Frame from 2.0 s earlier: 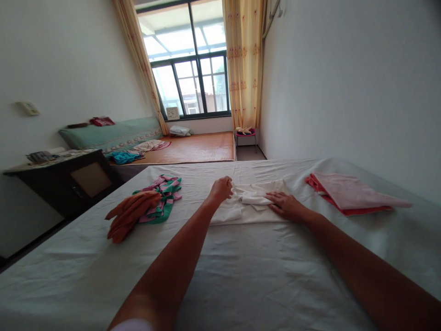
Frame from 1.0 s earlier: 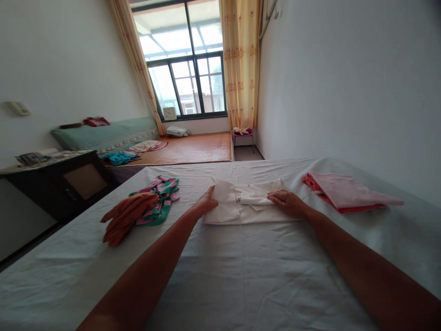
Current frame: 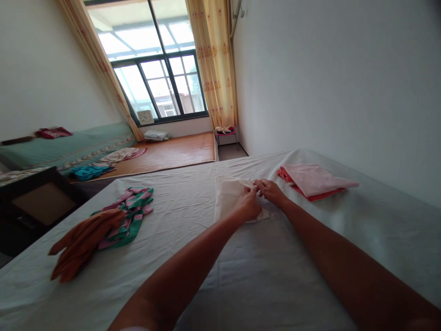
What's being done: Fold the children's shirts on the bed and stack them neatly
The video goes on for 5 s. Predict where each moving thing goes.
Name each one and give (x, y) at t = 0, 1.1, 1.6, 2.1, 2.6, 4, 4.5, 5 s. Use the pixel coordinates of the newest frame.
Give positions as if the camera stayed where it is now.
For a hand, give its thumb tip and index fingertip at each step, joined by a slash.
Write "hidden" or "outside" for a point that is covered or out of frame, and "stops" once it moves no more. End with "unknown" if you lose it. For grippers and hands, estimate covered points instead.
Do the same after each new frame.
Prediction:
white child's shirt: (236, 199) (165, 206) (141, 225) (126, 237) (133, 234) (299, 174) (251, 211) (251, 211)
left hand: (258, 206)/(258, 189) (227, 197)/(227, 192) (226, 203)/(220, 193) (224, 203)/(219, 194) (224, 203)/(220, 194) (222, 201)/(221, 195) (222, 213)/(224, 202) (94, 228)/(97, 220)
right hand: (255, 182)/(254, 187) (235, 197)/(232, 190) (245, 194)/(247, 185) (243, 199)/(254, 201) (242, 199)/(252, 201) (306, 161)/(309, 153) (261, 191)/(257, 181) (221, 213)/(215, 206)

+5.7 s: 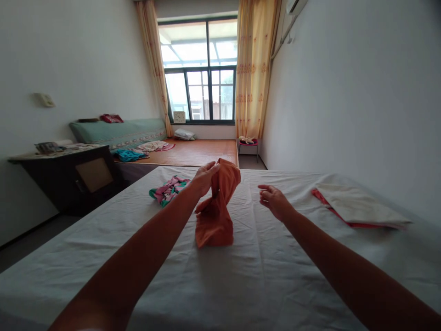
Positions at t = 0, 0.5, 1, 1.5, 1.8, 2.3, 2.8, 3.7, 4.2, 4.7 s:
orange cartoon-print shirt: (218, 206) (222, 217) (235, 202) (243, 212) (240, 213) (246, 210) (256, 189) (244, 207) (242, 220) (240, 225)
left hand: (222, 165)/(223, 165) (217, 209)/(216, 208) (192, 180)/(193, 180) (226, 241)/(235, 231) (201, 208)/(207, 211) (219, 226)/(222, 215) (202, 168)/(207, 168) (215, 215)/(216, 218) unknown
right hand: (258, 195)/(257, 188) (239, 211)/(237, 197) (283, 212)/(283, 209) (270, 203)/(269, 197) (275, 207)/(269, 202) (280, 220)/(270, 204) (316, 161)/(311, 158) (288, 200)/(287, 197) (265, 204)/(263, 206) (256, 182)/(255, 176)

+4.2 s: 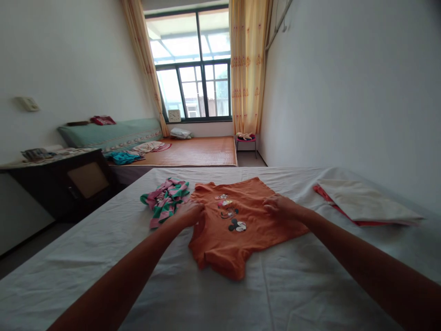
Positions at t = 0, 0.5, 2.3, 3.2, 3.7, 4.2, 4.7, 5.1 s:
orange cartoon-print shirt: (241, 223) (241, 229) (244, 211) (244, 200) (245, 201) (244, 201) (246, 201) (248, 202)
right hand: (265, 206)/(263, 207) (254, 180)/(254, 175) (296, 212)/(297, 217) (286, 197)/(285, 187) (289, 200)/(285, 194) (246, 209)/(237, 201) (225, 214)/(216, 212) (225, 212)/(223, 202)

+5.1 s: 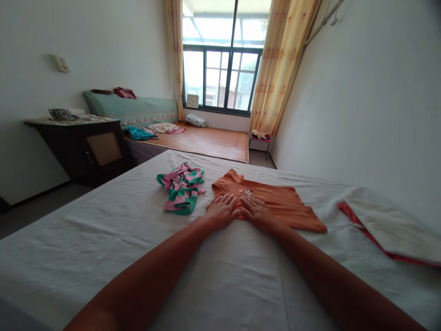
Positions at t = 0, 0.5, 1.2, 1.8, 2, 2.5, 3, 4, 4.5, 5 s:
left hand: (241, 212)/(239, 199) (240, 211)/(236, 198) (234, 182)/(229, 188) (233, 177)/(231, 175) (236, 173)/(235, 172) (228, 204)/(235, 203) (219, 184)/(221, 183) (227, 206)/(230, 207) (226, 191)/(227, 183) (247, 208)/(249, 198)
right hand: (243, 209)/(240, 198) (290, 200)/(291, 193) (291, 190)/(294, 184) (290, 189)/(289, 188) (293, 186)/(293, 184) (312, 209)/(308, 209) (303, 194)/(297, 195) (252, 206)/(244, 192) (252, 199)/(252, 200) (261, 201)/(257, 195)

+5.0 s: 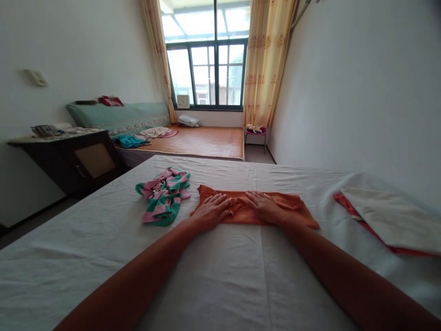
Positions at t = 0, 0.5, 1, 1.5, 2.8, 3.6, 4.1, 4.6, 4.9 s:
orange cartoon-print shirt: (254, 208) (255, 208) (253, 210) (247, 210) (221, 208) (249, 207) (334, 214) (419, 220) (419, 220)
left hand: (229, 214)/(233, 201) (228, 215)/(234, 202) (227, 219)/(233, 206) (218, 207)/(225, 203) (211, 207)/(210, 194) (216, 206)/(217, 193) (215, 207)/(216, 195) (182, 191)/(183, 183) (169, 189)/(170, 189)
right hand: (247, 203)/(244, 196) (285, 190)/(286, 189) (285, 196)/(294, 195) (279, 204)/(283, 206) (232, 197)/(232, 191) (259, 193)/(255, 186) unknown

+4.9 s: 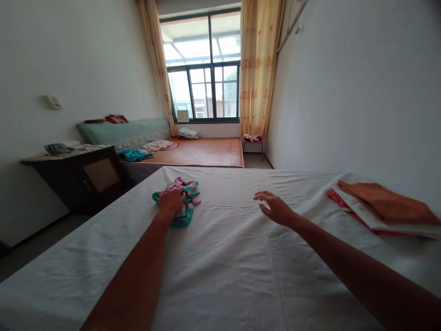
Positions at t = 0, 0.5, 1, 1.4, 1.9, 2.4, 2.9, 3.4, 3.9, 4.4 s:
pink and green striped shirt: (180, 201) (235, 208) (260, 199) (259, 194) (260, 191) (262, 202) (251, 198) (250, 199) (253, 196) (244, 189)
left hand: (186, 192)/(186, 193) (214, 194)/(215, 190) (216, 202)/(217, 199) (207, 194)/(208, 194) (189, 180)/(187, 175) (246, 226)/(254, 221) (208, 191)/(208, 188) (214, 209)/(222, 202) (217, 190)/(218, 194) (201, 170)/(199, 166)
right hand: (261, 206)/(254, 200) (261, 195)/(256, 191) (300, 185)/(304, 180) (298, 179)/(296, 173) (305, 170)/(305, 160) (297, 197)/(300, 189) (287, 198)/(284, 196) (294, 206)/(286, 199) (322, 159)/(321, 166) (285, 162)/(286, 153)

